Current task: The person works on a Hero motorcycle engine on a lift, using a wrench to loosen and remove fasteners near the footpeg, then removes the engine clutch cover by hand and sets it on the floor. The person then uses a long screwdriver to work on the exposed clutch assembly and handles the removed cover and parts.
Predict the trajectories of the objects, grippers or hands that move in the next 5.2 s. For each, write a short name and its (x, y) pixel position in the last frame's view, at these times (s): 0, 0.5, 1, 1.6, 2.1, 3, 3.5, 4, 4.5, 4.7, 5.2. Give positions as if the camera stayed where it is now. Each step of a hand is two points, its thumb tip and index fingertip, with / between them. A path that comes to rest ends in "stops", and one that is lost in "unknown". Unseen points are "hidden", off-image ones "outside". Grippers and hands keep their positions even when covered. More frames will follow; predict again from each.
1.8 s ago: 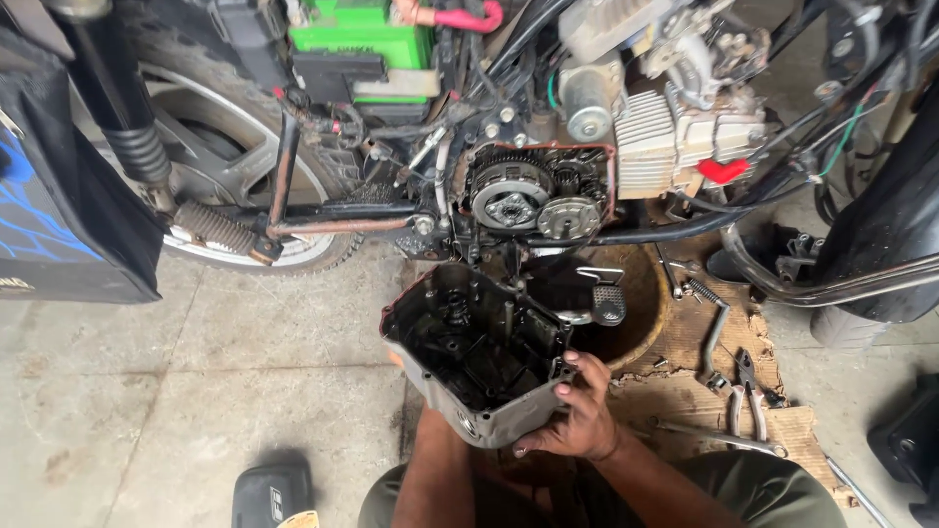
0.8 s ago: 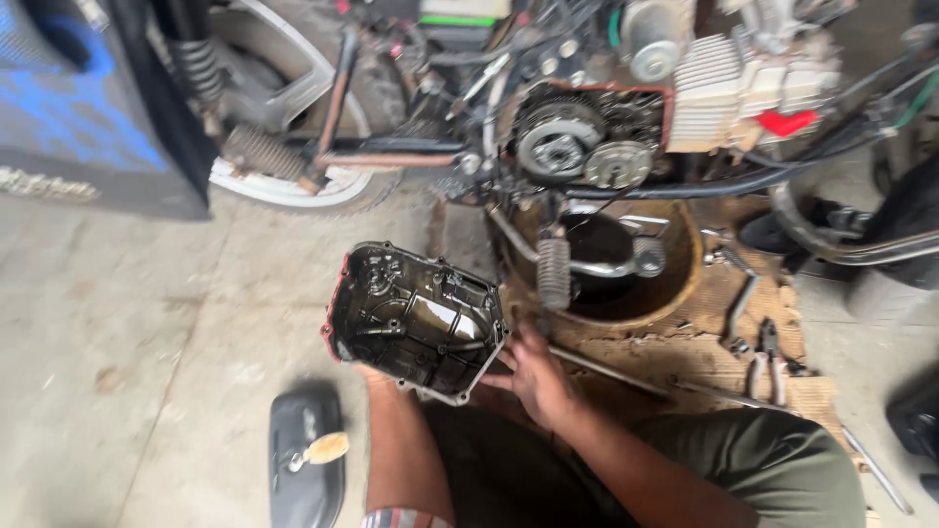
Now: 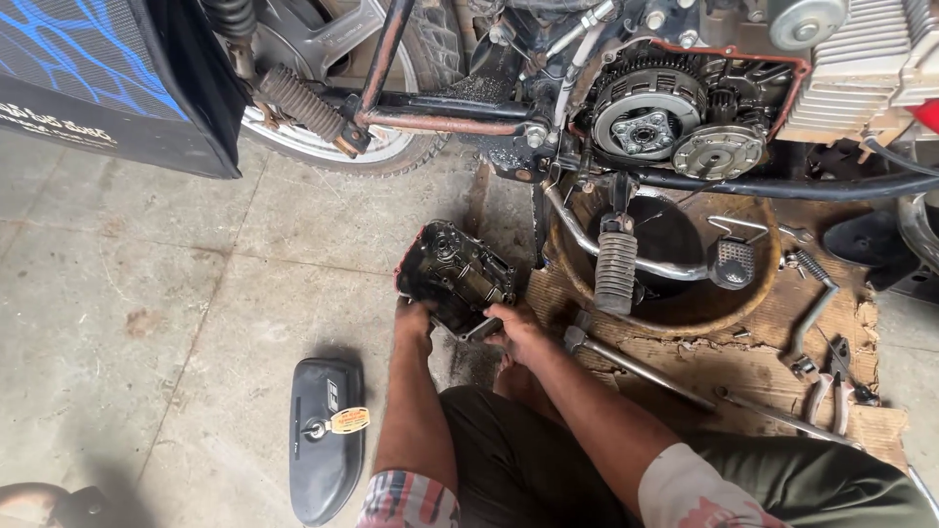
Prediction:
metal clutch cover with oily black interior: (456, 279) (451, 278) (475, 271) (468, 278) (474, 274) (470, 274) (467, 276) (466, 275) (468, 274) (473, 270) (461, 269)
dark torn gasket strip: hidden hidden hidden hidden hidden (784, 96) (773, 79) (769, 70) (757, 59) (835, 150) (834, 321)
left hand: (432, 299)/(418, 284) (429, 290)/(398, 286) (487, 316)/(459, 287) (490, 317)/(466, 285) (490, 318)/(468, 288) (493, 315)/(472, 281) (492, 318)/(470, 286) (493, 316)/(471, 285) (497, 314)/(473, 282) (497, 312)/(474, 280) (496, 306)/(478, 277)
right hand: (488, 308)/(491, 304) (575, 328)/(568, 307) (760, 177)/(741, 163) (809, 198)/(800, 176) (771, 291)/(772, 274) (796, 131)/(787, 133) (766, 87)/(759, 96) (774, 54)/(759, 74) (753, 68)/(755, 65) (827, 160)/(836, 142) (864, 302)/(866, 295)

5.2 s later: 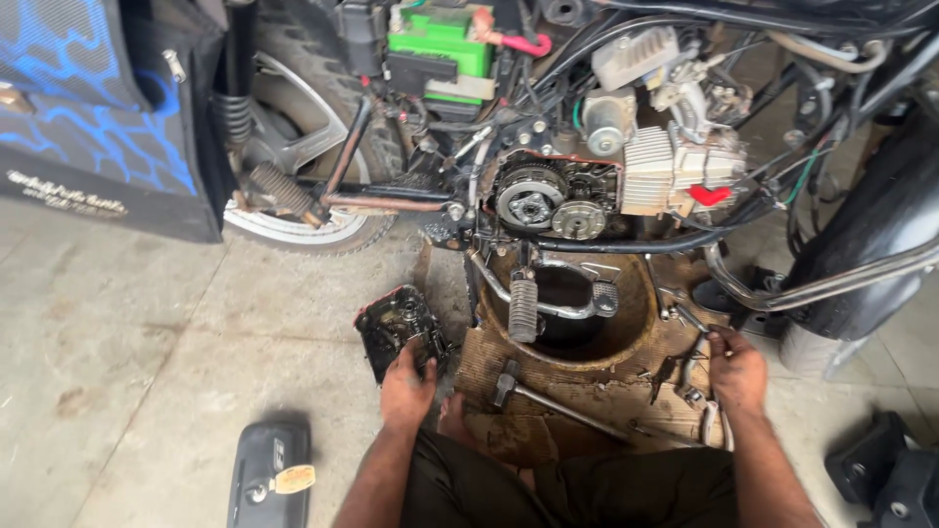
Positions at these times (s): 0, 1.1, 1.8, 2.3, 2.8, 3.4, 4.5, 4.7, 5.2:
dark torn gasket strip: (695, 352) (637, 358) (637, 353) (640, 351) (652, 369) (632, 374) (643, 364) (635, 356) (631, 345)
left hand: (431, 359)/(415, 337) (473, 243)/(466, 226) (466, 277)/(467, 278) (469, 376)/(459, 376) (483, 352)/(463, 354) (461, 339)/(451, 343) (483, 303)/(478, 304) (481, 289)/(478, 292) (480, 281)/(478, 282)
right hand: (710, 334)/(712, 329) (629, 353)/(634, 348) (631, 349)/(639, 347) (632, 346)/(639, 342) (647, 377)/(650, 376) (639, 376)/(635, 363) (658, 350)/(662, 343) (654, 337)/(658, 324) (638, 328)/(644, 317)

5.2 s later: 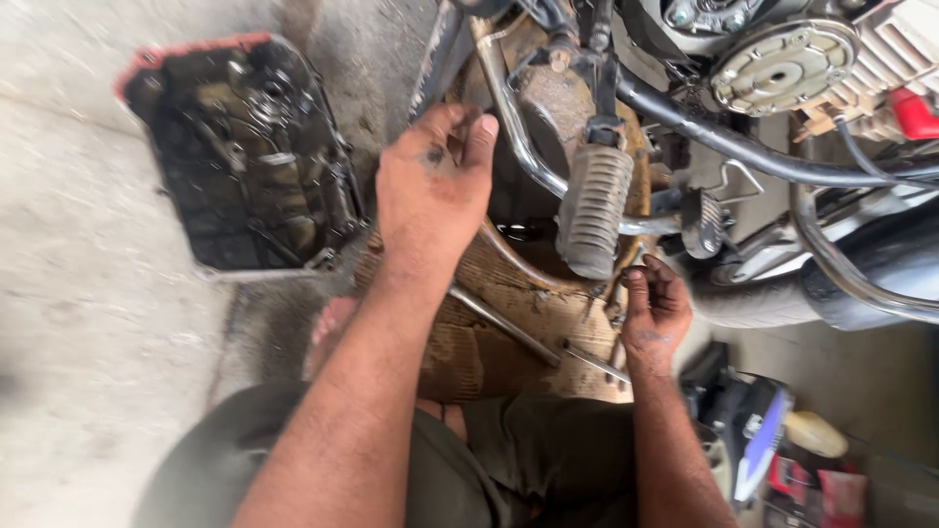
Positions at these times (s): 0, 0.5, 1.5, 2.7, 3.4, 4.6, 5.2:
dark torn gasket strip: (613, 290) (638, 300) (629, 317) stops
left hand: (489, 124)/(474, 119) (468, 175)/(462, 164) (397, 170)/(391, 166) (384, 328)/(364, 271) (803, 257)/(702, 91) (436, 151)/(444, 153) (452, 155)/(467, 158)
right hand: (633, 274)/(645, 262) (638, 297)/(639, 292) (904, 338)/(883, 307) outside/(608, 494) (579, 482)/(589, 458) (742, 234)/(727, 231) (711, 228)/(698, 221)

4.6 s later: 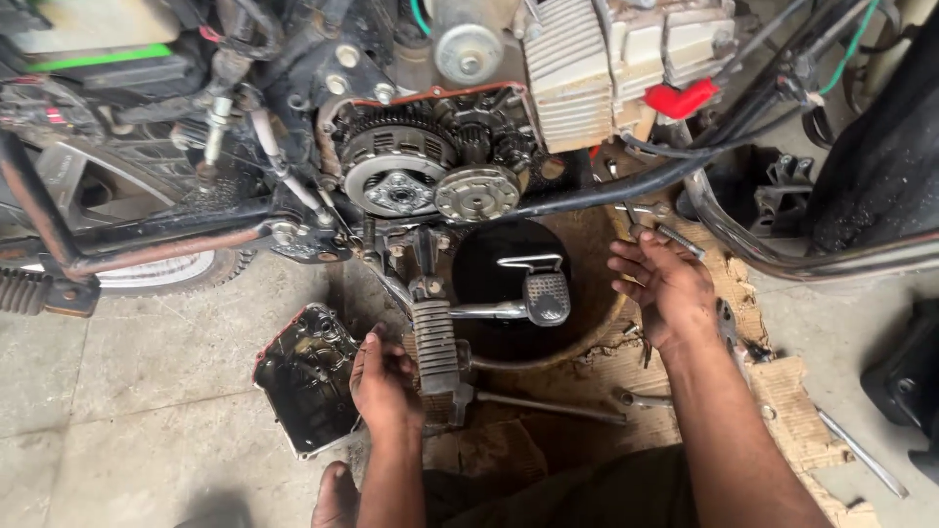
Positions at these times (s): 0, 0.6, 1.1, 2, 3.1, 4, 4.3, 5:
long screwdriver with purple and black handle: hidden hidden hidden hidden hidden hidden (751, 390) (470, 430)
left hand: (370, 336)/(383, 328) (379, 333)/(395, 323) (385, 333)/(401, 323) (428, 354)/(430, 353) (432, 350)/(433, 346) (436, 352)/(444, 350) (597, 450)/(586, 422) outside/(470, 473)
right hand: (648, 235)/(639, 237) (629, 240)/(621, 236) (623, 239)/(617, 236) (611, 237)/(603, 236) (697, 243)/(692, 250) (705, 246)/(699, 247) (764, 409)/(737, 380) (462, 272)/(447, 282)

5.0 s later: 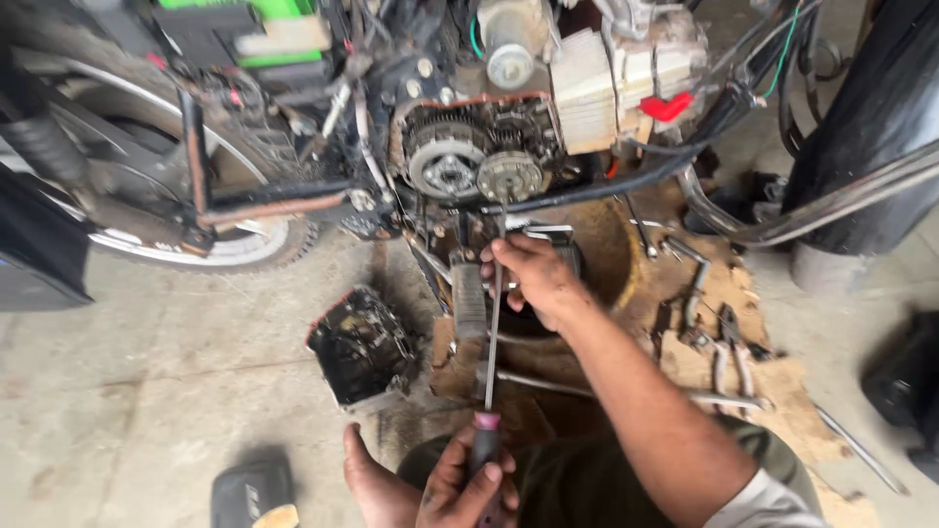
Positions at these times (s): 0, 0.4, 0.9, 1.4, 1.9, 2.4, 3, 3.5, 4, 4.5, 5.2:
long screwdriver with purple and black handle: (491, 378) (485, 365) (484, 367) (489, 361) (483, 359) (482, 362) (493, 373) (498, 365) (505, 359) (499, 359) (498, 361)
left hand: (500, 471)/(490, 422) (497, 453)/(483, 415) (496, 448)/(475, 407) (476, 441)/(395, 426) (436, 450)/(383, 436) (477, 471)/(436, 442) (430, 399)/(431, 387) (502, 267)/(489, 264) (503, 249)/(504, 250) (503, 242)/(501, 245) (487, 210)/(490, 219)
right hand: (491, 247)/(479, 259) (486, 246)/(467, 247) (486, 250)/(468, 247) (486, 400)/(488, 427) (459, 398)/(461, 427) (472, 414)/(467, 398) (484, 410)/(484, 396) (503, 370)/(482, 374) (505, 356)/(483, 361) (500, 361)/(489, 362) (509, 341)/(492, 348)

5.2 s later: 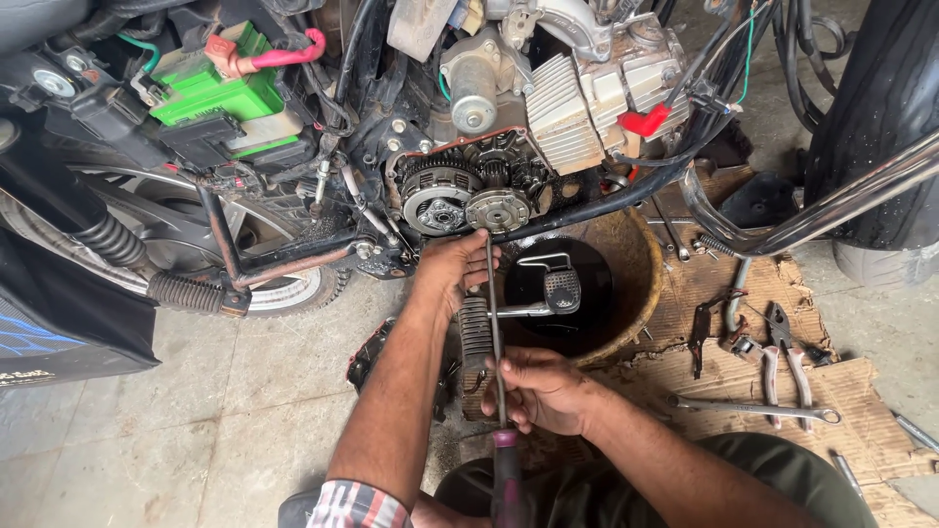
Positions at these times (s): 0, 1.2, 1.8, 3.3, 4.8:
long screwdriver with purple and black handle: (499, 381) (500, 410) (524, 388) (525, 380) (531, 379)
left hand: (482, 231)/(488, 238) (398, 364)/(406, 373) (533, 470)/(524, 430) (510, 481)/(430, 461) (529, 290)/(522, 290)
right hand: (502, 362)/(488, 370) (493, 391)/(484, 400) (525, 355)/(500, 359) (513, 417)/(525, 445) (535, 363)/(521, 371)

